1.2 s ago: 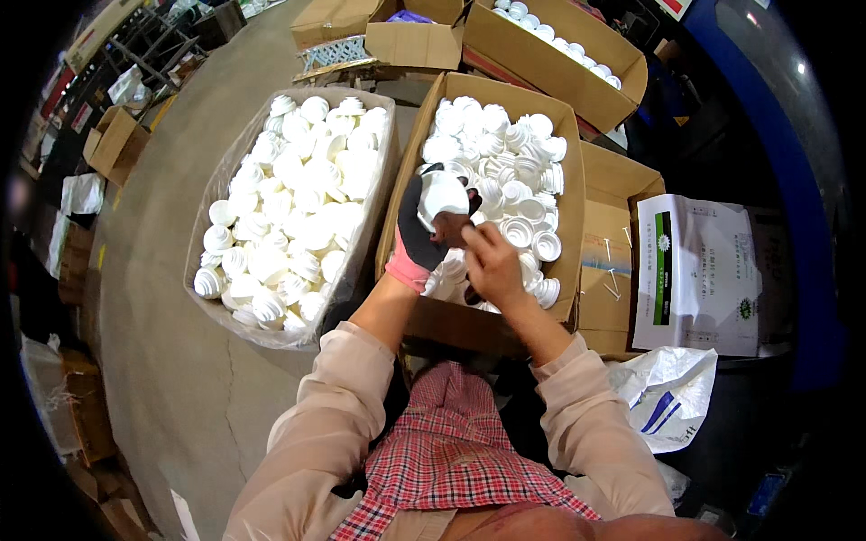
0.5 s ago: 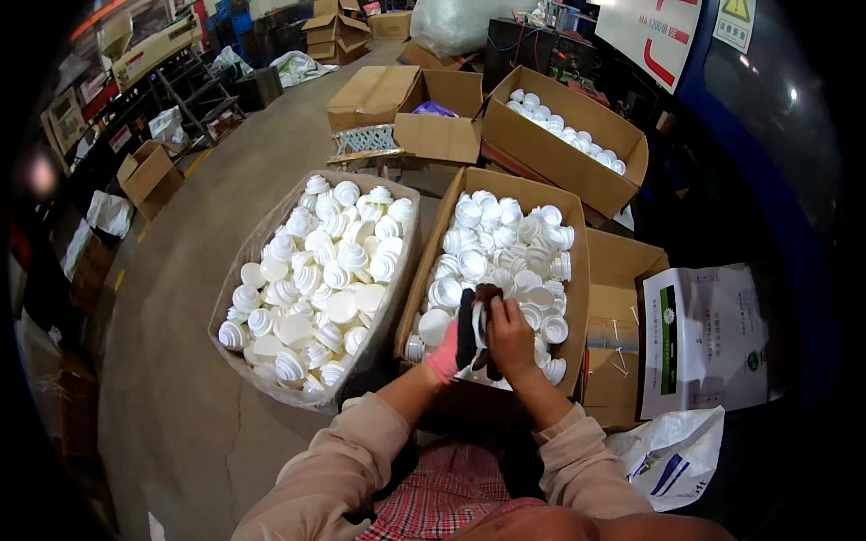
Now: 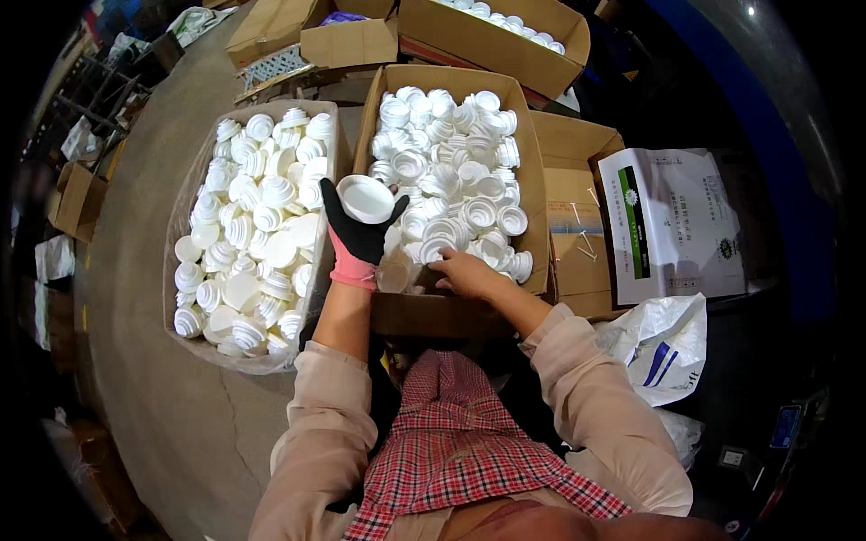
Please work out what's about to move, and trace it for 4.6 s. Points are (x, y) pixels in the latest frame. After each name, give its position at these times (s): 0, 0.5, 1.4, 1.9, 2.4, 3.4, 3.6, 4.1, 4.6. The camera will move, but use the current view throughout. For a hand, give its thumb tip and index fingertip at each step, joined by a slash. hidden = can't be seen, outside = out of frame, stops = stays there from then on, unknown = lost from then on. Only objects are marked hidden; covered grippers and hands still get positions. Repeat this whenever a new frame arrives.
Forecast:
dark brown cloth: (429, 280) (460, 277) stops
round white plastic base: (365, 199) (399, 183) (402, 198) (420, 214) (419, 214) (447, 206) (431, 206) hidden hidden
white plastic swirl cap: hidden hidden (479, 182) (439, 208) (436, 209) (452, 201) (434, 201) hidden hidden
left hand: (330, 184)/(365, 174) (359, 185)/(386, 164) (438, 218)/(408, 168) (454, 238)/(437, 182) (448, 232)/(433, 182) (441, 214)/(441, 192) (405, 193)/(426, 183) (276, 218)/(292, 209) (349, 199)/(354, 188)
right hand: (441, 269)/(436, 259) (490, 222)/(489, 218) (480, 214)/(492, 155) (448, 240)/(450, 185) (442, 239)/(445, 185) (491, 178)/(472, 178) (454, 234)/(456, 173) (444, 234)/(442, 221) (392, 240)/(400, 229)

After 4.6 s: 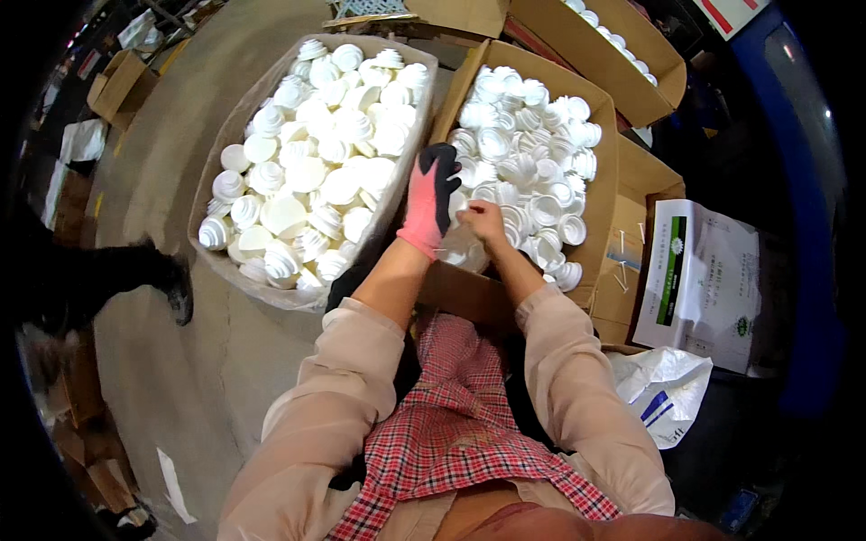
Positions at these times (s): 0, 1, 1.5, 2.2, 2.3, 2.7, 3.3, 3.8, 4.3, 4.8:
round white plastic base: (456, 203) (484, 184) (507, 202) (508, 202) (508, 202) (527, 215) (515, 191) (518, 207) (505, 201) (499, 227)
white plastic swirl cap: hidden (550, 200) (552, 207) (536, 205) (536, 205) (550, 218) (533, 188) (537, 207) (522, 200) (519, 225)
left hand: (440, 159)/(444, 149) (523, 208)/(522, 170) (540, 222)/(540, 170) (535, 223)/(537, 165) (534, 223)/(536, 166) (557, 235)/(559, 183) (533, 212)/(531, 172) (519, 190)/(533, 186) (504, 179)/(521, 177) (508, 206)/(518, 197)
right hand: (456, 210)/(465, 202) (548, 229)/(566, 187) (543, 236)/(568, 188) (532, 236)/(554, 186) (531, 235)/(552, 187) (574, 207)/(559, 183) (572, 211)/(566, 173) (533, 247)/(558, 184) (527, 246)/(558, 178) (513, 269)/(544, 198)

